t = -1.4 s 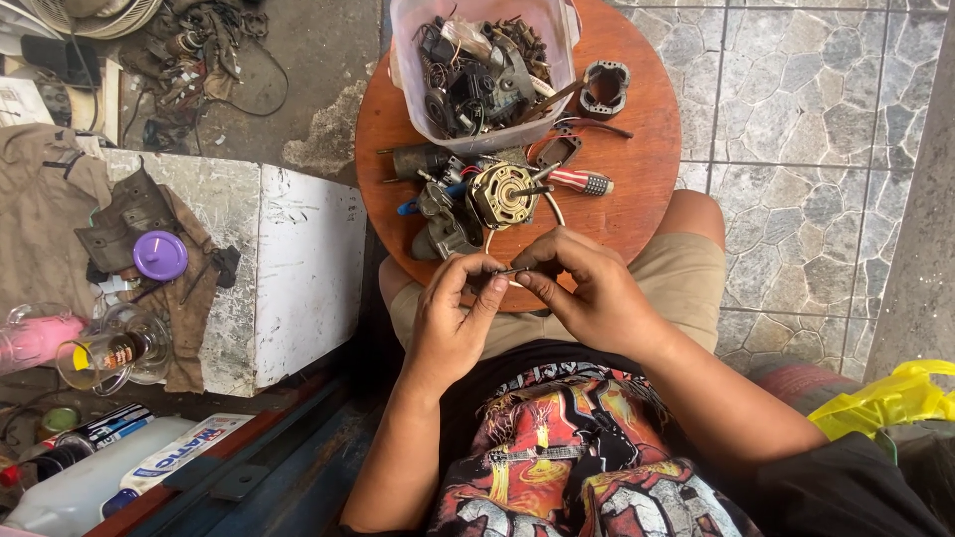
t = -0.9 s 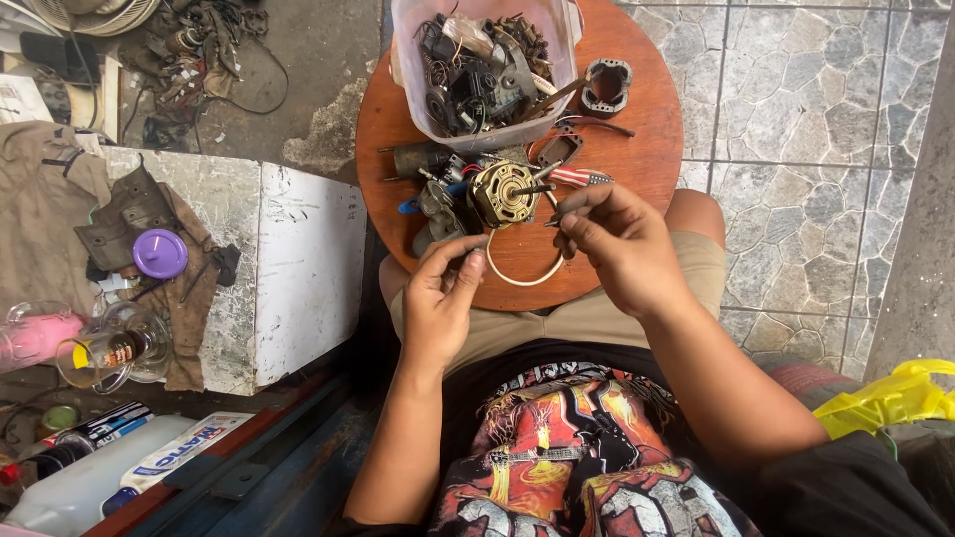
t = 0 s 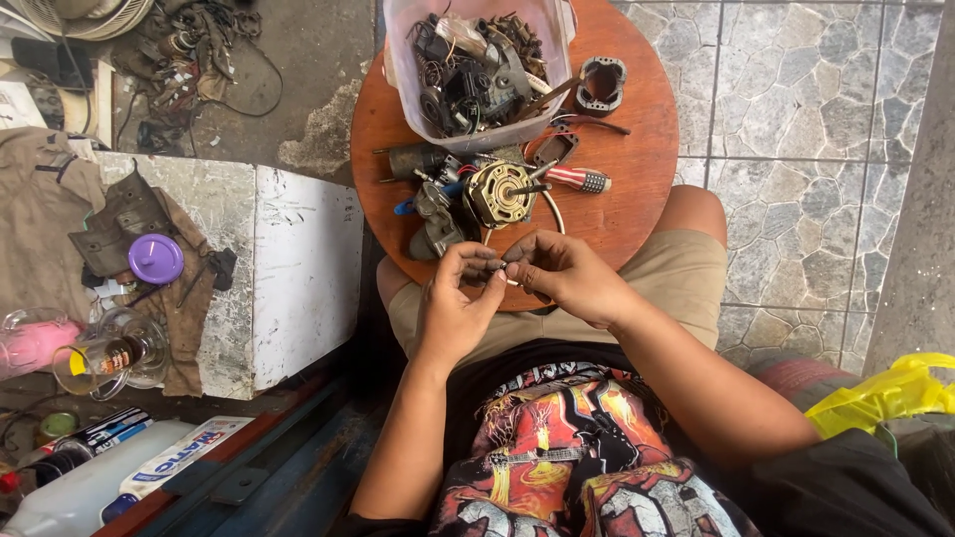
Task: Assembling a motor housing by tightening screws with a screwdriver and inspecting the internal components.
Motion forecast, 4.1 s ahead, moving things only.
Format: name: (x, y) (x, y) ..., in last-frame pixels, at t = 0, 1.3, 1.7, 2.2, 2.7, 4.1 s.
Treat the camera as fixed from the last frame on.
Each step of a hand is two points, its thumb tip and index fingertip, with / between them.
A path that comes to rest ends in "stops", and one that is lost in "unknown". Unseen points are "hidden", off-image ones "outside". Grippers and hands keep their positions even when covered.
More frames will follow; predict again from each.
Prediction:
brass-colored electric motor with shaft: (498, 192) (498, 192) (502, 193) (508, 196) (505, 226) (502, 268)
small metal screw: (504, 265) (518, 241) (546, 188) hidden hidden hidden
left hand: (500, 273)/(491, 253) (523, 251)/(507, 237) (504, 200)/(465, 172) (513, 197)/(483, 176) (504, 230)/(443, 195) (512, 269)/(492, 215)
right hand: (509, 271)/(510, 265) (526, 240)/(525, 245) (551, 198)/(550, 208) (532, 202)/(532, 214) (545, 218)/(541, 219) (514, 205)/(514, 202)

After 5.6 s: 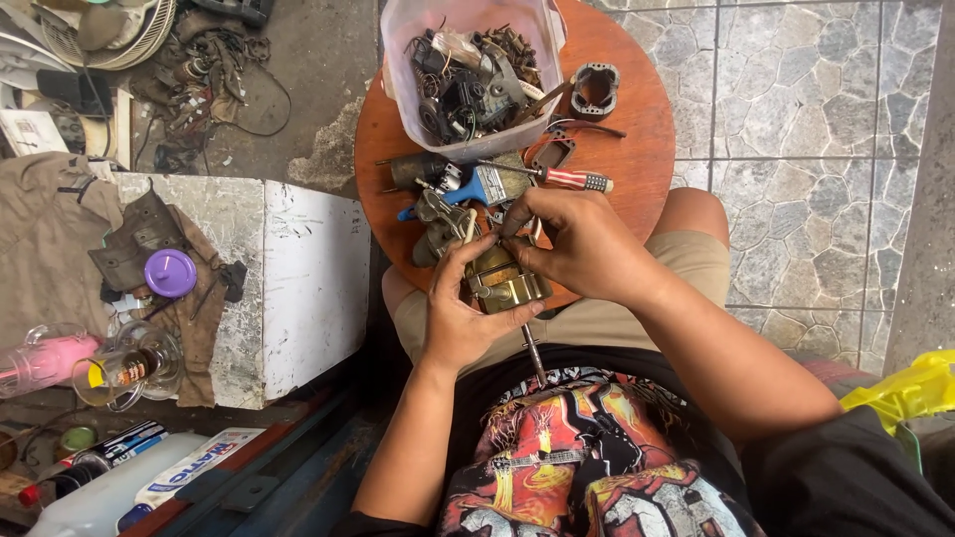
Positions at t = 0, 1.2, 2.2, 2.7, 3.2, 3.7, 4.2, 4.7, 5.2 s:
brass-colored electric motor with shaft: (500, 277) (490, 265) (481, 261) (481, 266) (480, 258) (481, 252) (491, 259) stops
small metal screw: hidden (524, 240) (511, 250) (507, 255) hidden hidden hidden hidden hidden
left hand: (539, 313)/(490, 241) (528, 292)/(474, 237) (523, 274)/(462, 239) (528, 280)/(465, 242) (518, 269)/(463, 241) (525, 263)/(468, 234) (534, 269)/(480, 233) (532, 271)/(482, 231) (532, 277)/(476, 225)
right hand: (510, 244)/(502, 226) (545, 239)/(529, 229) (523, 256)/(520, 261) (521, 265)/(520, 258) (516, 259)/(517, 253) (513, 252)/(521, 252) (508, 231)/(503, 210) (500, 244)/(494, 226) (502, 220)/(500, 213)

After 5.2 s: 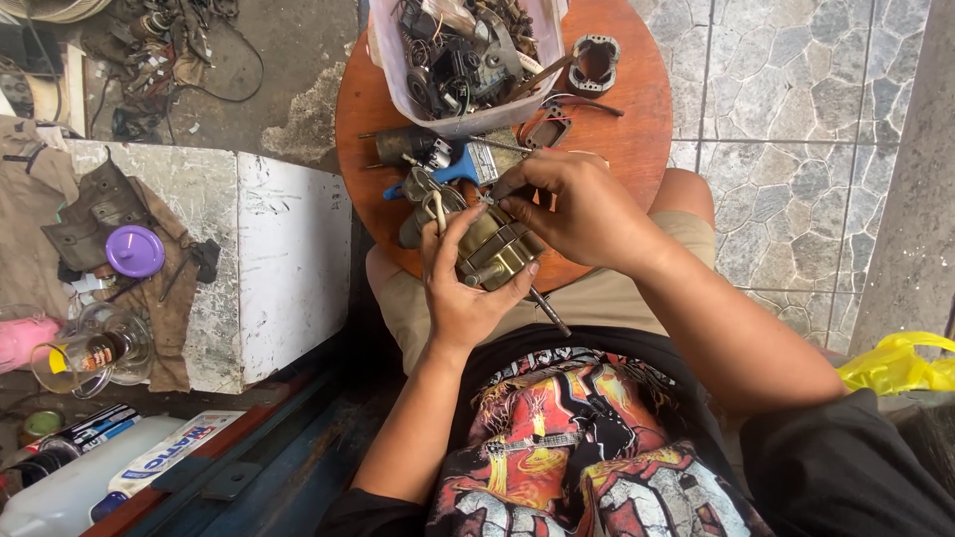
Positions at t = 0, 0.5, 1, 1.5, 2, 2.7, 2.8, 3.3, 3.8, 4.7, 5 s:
brass-colored electric motor with shaft: (494, 248) (495, 252) (493, 254) (492, 250) (492, 250) (492, 251) (493, 250) (491, 253) (488, 254) (480, 230) (485, 231)
left hand: (533, 264)/(475, 208) (532, 276)/(478, 216) (534, 277)/(480, 216) (530, 265)/(481, 212) (527, 269)/(479, 211) (527, 266)/(480, 209) (530, 268)/(482, 210) (526, 272)/(481, 212) (527, 278)/(479, 216) (519, 252)/(449, 203) (520, 253)/(459, 208)
right hand: (503, 203)/(501, 196) (501, 211)/(494, 204) (505, 216)/(491, 207) (505, 214)/(491, 204) (505, 207)/(495, 205) (507, 233)/(496, 214) (510, 246)/(498, 215) (506, 245)/(499, 216) (508, 253)/(496, 217) (494, 262)/(496, 192) (503, 260)/(501, 186)

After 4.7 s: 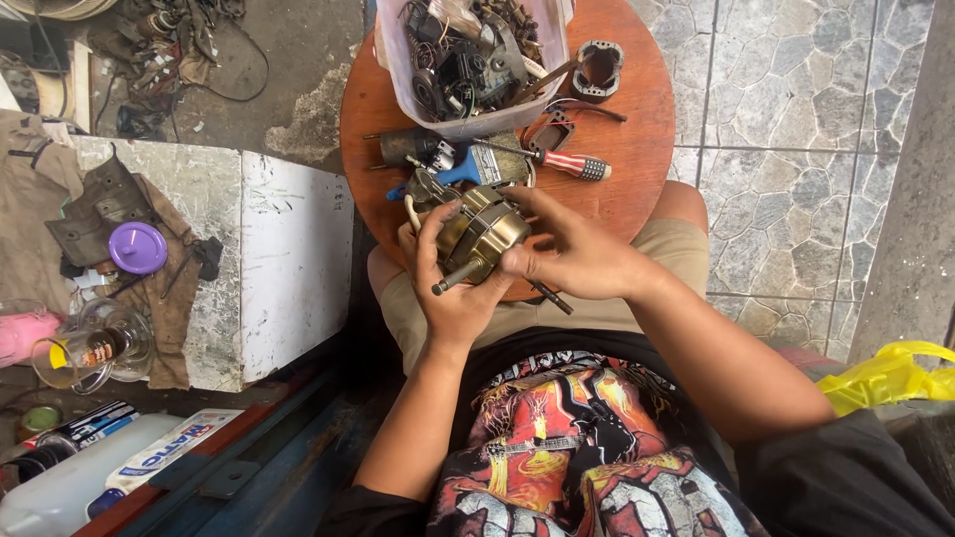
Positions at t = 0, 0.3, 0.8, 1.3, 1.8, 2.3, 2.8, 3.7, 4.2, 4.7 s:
brass-colored electric motor with shaft: (482, 233) (487, 234) (489, 233) (478, 234) (479, 240) (478, 242) (477, 244) (462, 234) (453, 230) (428, 228)
screwdriver with stars-and-stripes handle: (557, 160) (557, 160) (557, 160) (557, 160) (557, 160) (557, 160) (557, 160) (557, 160) (545, 155) (552, 216)
left hand: (521, 254)/(452, 206) (522, 255)/(462, 210) (526, 251)/(460, 217) (510, 244)/(454, 219) (512, 248)/(456, 217) (517, 251)/(458, 217) (513, 260)/(461, 223) (497, 246)/(435, 209) (489, 241)/(425, 208) (464, 230)/(400, 207)
right hand: (496, 264)/(498, 195) (505, 262)/(504, 189) (502, 270)/(499, 184) (499, 236)/(504, 220) (497, 237)/(485, 203) (496, 239)/(479, 217) (497, 244)/(483, 222) (569, 159)/(573, 145) (558, 177)/(558, 156) (557, 240)/(552, 205)

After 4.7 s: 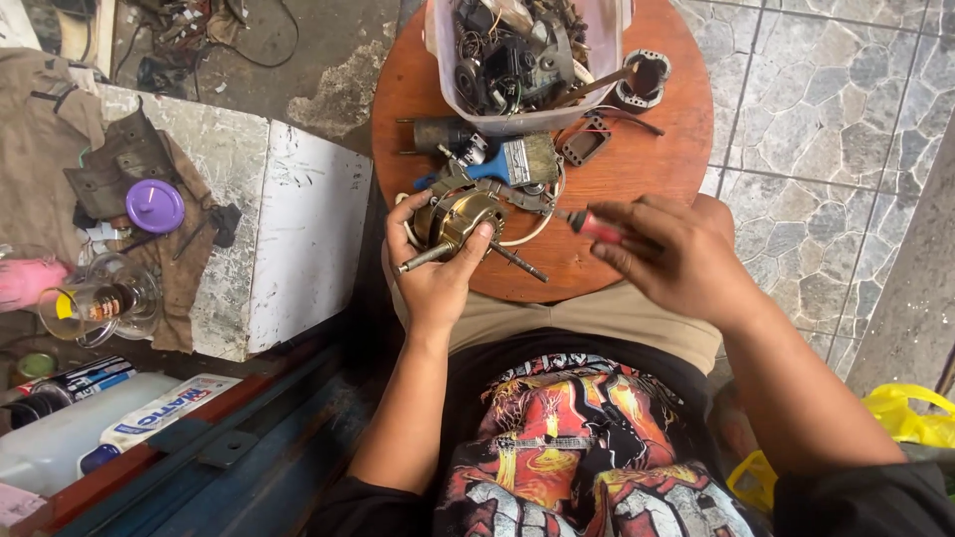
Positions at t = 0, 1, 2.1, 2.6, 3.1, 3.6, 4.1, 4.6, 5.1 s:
screwdriver with stars-and-stripes handle: (592, 225) (588, 255) (586, 263) (572, 255) (579, 273) (585, 271) (597, 277) (602, 280) (595, 286)
left hand: (499, 228)/(437, 197) (505, 232)/(443, 203) (491, 232)/(439, 206) (479, 225)/(428, 199) (485, 230)/(434, 204) (481, 231)/(428, 200) (491, 236)/(439, 206) (489, 239)/(439, 214) (488, 240)/(435, 217)
right hand: (593, 250)/(593, 214) (594, 271)/(586, 242) (597, 283)/(600, 249) (581, 265)/(579, 255) (577, 279)/(571, 252) (583, 302)/(587, 257) (591, 302)/(604, 273) (594, 291)/(592, 273) (584, 314)/(599, 267)

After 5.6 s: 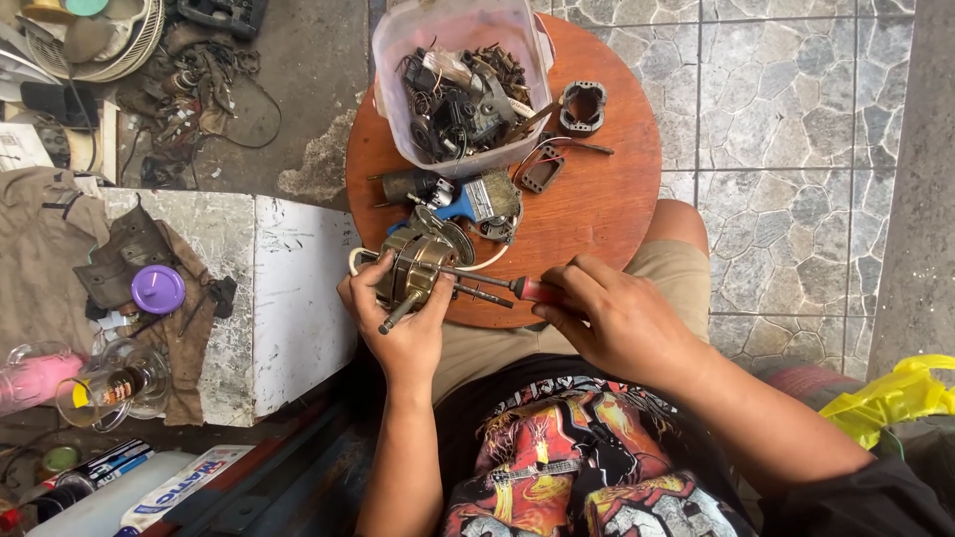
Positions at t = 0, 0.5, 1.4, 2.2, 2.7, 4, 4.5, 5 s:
brass-colored electric motor with shaft: (416, 270) (418, 266) (420, 268) (424, 265) (423, 268) (421, 270) (422, 264) (439, 263)
left hand: (448, 276)/(396, 263) (445, 275)/(394, 264) (446, 275)/(395, 267) (454, 274)/(397, 254) (452, 272)/(397, 256) (447, 278)/(396, 258) (448, 276)/(398, 253) (464, 266)/(411, 239)
right hand: (541, 311)/(545, 286) (537, 300)/(541, 290) (543, 322)/(539, 282) (544, 308)/(539, 285) (555, 323)/(549, 283) (543, 304)/(538, 293) (552, 327)/(543, 280) (570, 298)/(564, 275)

